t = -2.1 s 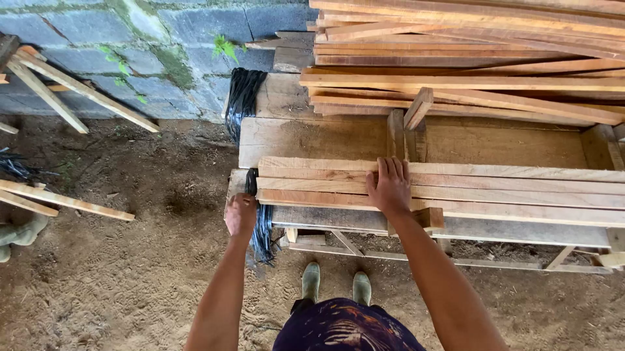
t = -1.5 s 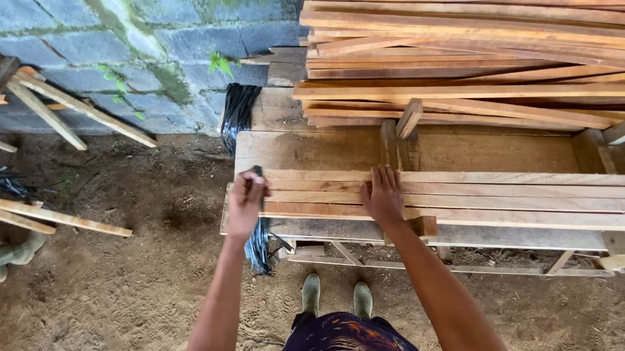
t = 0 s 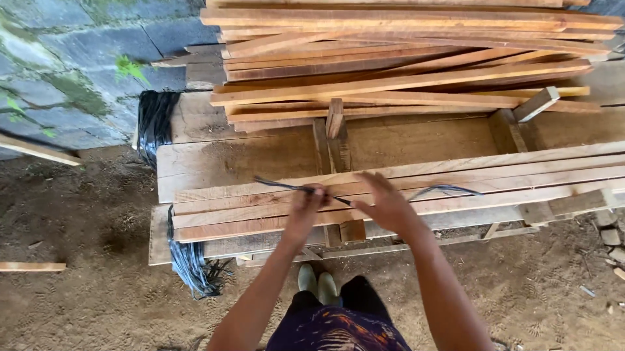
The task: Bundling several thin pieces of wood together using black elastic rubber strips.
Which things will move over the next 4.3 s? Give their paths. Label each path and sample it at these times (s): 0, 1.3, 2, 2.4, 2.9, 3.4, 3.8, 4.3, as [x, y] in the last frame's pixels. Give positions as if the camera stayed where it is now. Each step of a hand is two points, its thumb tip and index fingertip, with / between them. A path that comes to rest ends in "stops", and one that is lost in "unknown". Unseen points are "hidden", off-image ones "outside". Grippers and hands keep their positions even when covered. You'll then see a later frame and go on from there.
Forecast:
black rubber strip: [337, 198] [447, 165] [433, 167] [417, 168] [420, 171] [440, 167] [414, 161] [397, 185]
left hand: [319, 187]/[324, 186] [358, 182]/[351, 173] [383, 174]/[370, 174] [416, 225]/[412, 214] [399, 214]/[397, 204] [381, 227]/[380, 226] [378, 235]/[378, 226] [383, 242]/[395, 234]
right hand: [353, 207]/[355, 177] [415, 147]/[417, 149] [408, 158]/[405, 163] [393, 166]/[391, 168] [389, 171]/[392, 176] [393, 167]/[390, 171] [373, 160]/[371, 161] [390, 179]/[384, 174]

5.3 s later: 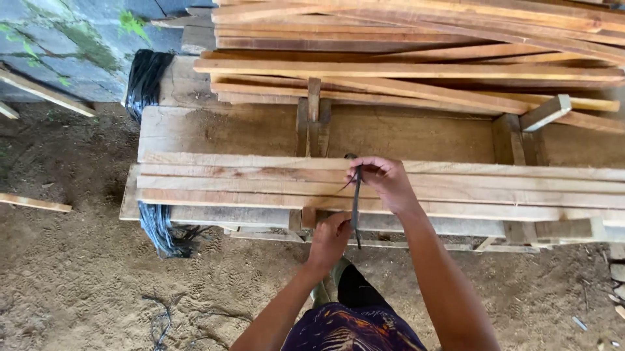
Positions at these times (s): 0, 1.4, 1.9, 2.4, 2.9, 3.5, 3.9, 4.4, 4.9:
black rubber strip: [355, 195] [353, 179] [353, 180] [348, 177] [350, 176] [349, 178] [349, 177] [347, 180] [348, 183]
left hand: [349, 223]/[353, 210] [356, 156]/[352, 146] [360, 160]/[352, 158] [347, 158]/[346, 159] [356, 159]/[352, 159] [357, 162]/[351, 161] [360, 157]/[354, 160] [348, 154]/[350, 166] [354, 166]/[350, 171]
right hand: [354, 172]/[353, 160] [363, 155]/[349, 155] [359, 154]/[355, 153] [360, 152]/[363, 143] [359, 153]/[355, 151] [358, 158]/[360, 153] [355, 155]/[354, 148] [359, 156]/[357, 152] [358, 159]/[358, 153]

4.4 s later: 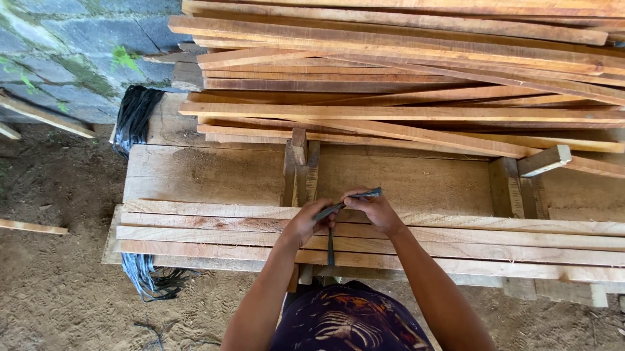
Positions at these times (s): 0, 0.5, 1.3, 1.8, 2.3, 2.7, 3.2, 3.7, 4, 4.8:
left hand: [334, 196]/[337, 207] [340, 208]/[336, 212] [338, 204]/[338, 199] [334, 197]/[336, 195] [338, 196]/[337, 197] [334, 202]/[319, 207] [333, 197]/[326, 203] [322, 199]/[321, 200] [320, 198]/[319, 204] [328, 192]/[326, 201]
right hand: [344, 200]/[343, 195] [343, 205]/[343, 198] [340, 205]/[341, 196] [343, 201]/[345, 191] [344, 196]/[345, 190] [346, 190]/[345, 192] [334, 193]/[333, 194] [329, 184]/[333, 186] [329, 197]/[326, 188] [339, 203]/[344, 201]

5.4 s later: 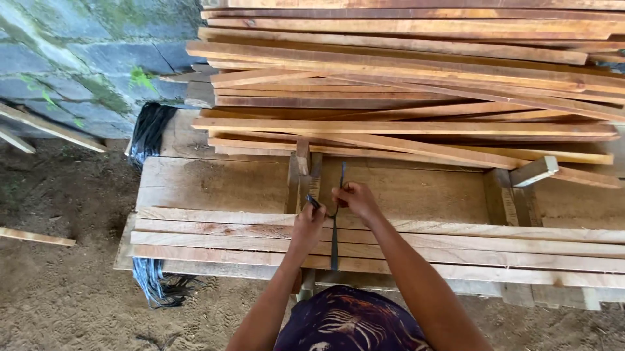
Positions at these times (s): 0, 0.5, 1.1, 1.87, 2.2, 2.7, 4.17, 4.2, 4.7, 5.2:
black rubber strip: [334, 226] [326, 232] [325, 237] [320, 231] [322, 229] [321, 233] [316, 235] [316, 237] [320, 245] [321, 235]
bundle of pale wooden slats: [387, 246] [377, 249] [366, 259] [369, 251] [369, 250] [368, 249] [357, 250] [356, 251] [357, 261] [361, 250]
left hand: [323, 209]/[322, 215] [323, 206]/[323, 223] [315, 209]/[315, 223] [307, 202]/[318, 214] [310, 201]/[319, 212] [315, 206]/[312, 219] [308, 215]/[317, 222] [307, 216]/[317, 226] [307, 223]/[313, 239] [312, 208]/[307, 219]
right hand: [331, 190]/[339, 197] [338, 177]/[340, 187] [325, 194]/[326, 201] [324, 193]/[323, 202] [322, 191]/[323, 201] [330, 179]/[340, 186] [315, 184]/[317, 192] [314, 185]/[316, 193] [317, 195]/[319, 205] [329, 181]/[328, 191]

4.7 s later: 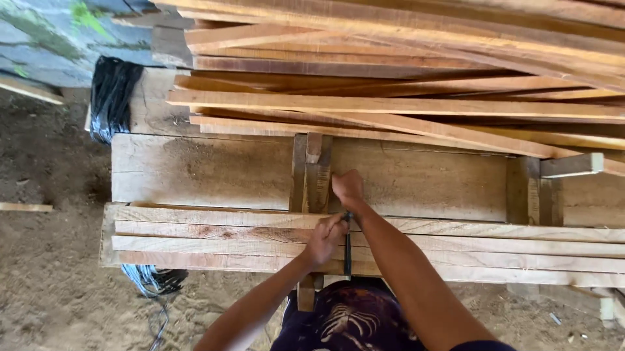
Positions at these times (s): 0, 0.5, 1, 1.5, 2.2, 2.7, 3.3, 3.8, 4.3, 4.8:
bundle of pale wooden slats: [385, 248] [392, 237] [389, 254] [394, 239] [388, 244] [393, 247] [410, 252] stops
left hand: [341, 221]/[348, 238] [344, 201]/[339, 215] [349, 224]/[356, 240] [351, 200]/[345, 210] [350, 215]/[354, 234] [350, 211]/[349, 223] [342, 187]/[344, 198] [356, 209]/[348, 215] [357, 203]/[352, 218] [363, 210]/[354, 220]
right hand: [335, 175]/[338, 186] [350, 159]/[350, 172] [341, 186]/[344, 192] [350, 162]/[351, 178] [340, 179]/[343, 190] [368, 166]/[368, 183] [360, 239]/[354, 223] [355, 236]/[353, 217] [359, 237]/[355, 216] [386, 237]/[379, 208]

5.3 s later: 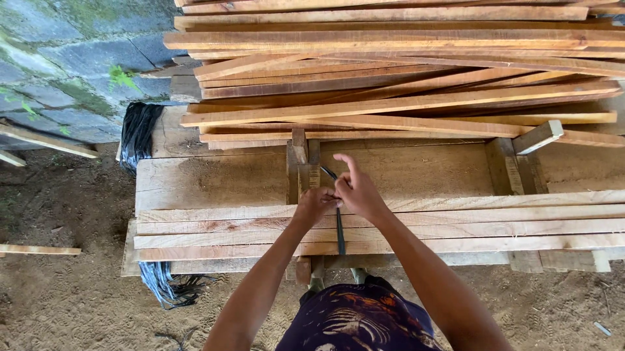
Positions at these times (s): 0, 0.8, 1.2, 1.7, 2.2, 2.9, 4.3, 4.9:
left hand: [339, 204]/[335, 196] [336, 200]/[334, 199] [336, 205]/[333, 198] [333, 206]/[326, 203] [335, 204]/[321, 202] [332, 204]/[335, 201] [334, 206]/[330, 211] [340, 203]/[329, 213]
right hand: [339, 182]/[336, 156] [334, 210]/[333, 196] [338, 208]/[335, 196] [336, 205]/[337, 204] [338, 203]/[346, 208] [342, 202]/[341, 207] [339, 193]/[341, 193] [333, 181]/[344, 192]

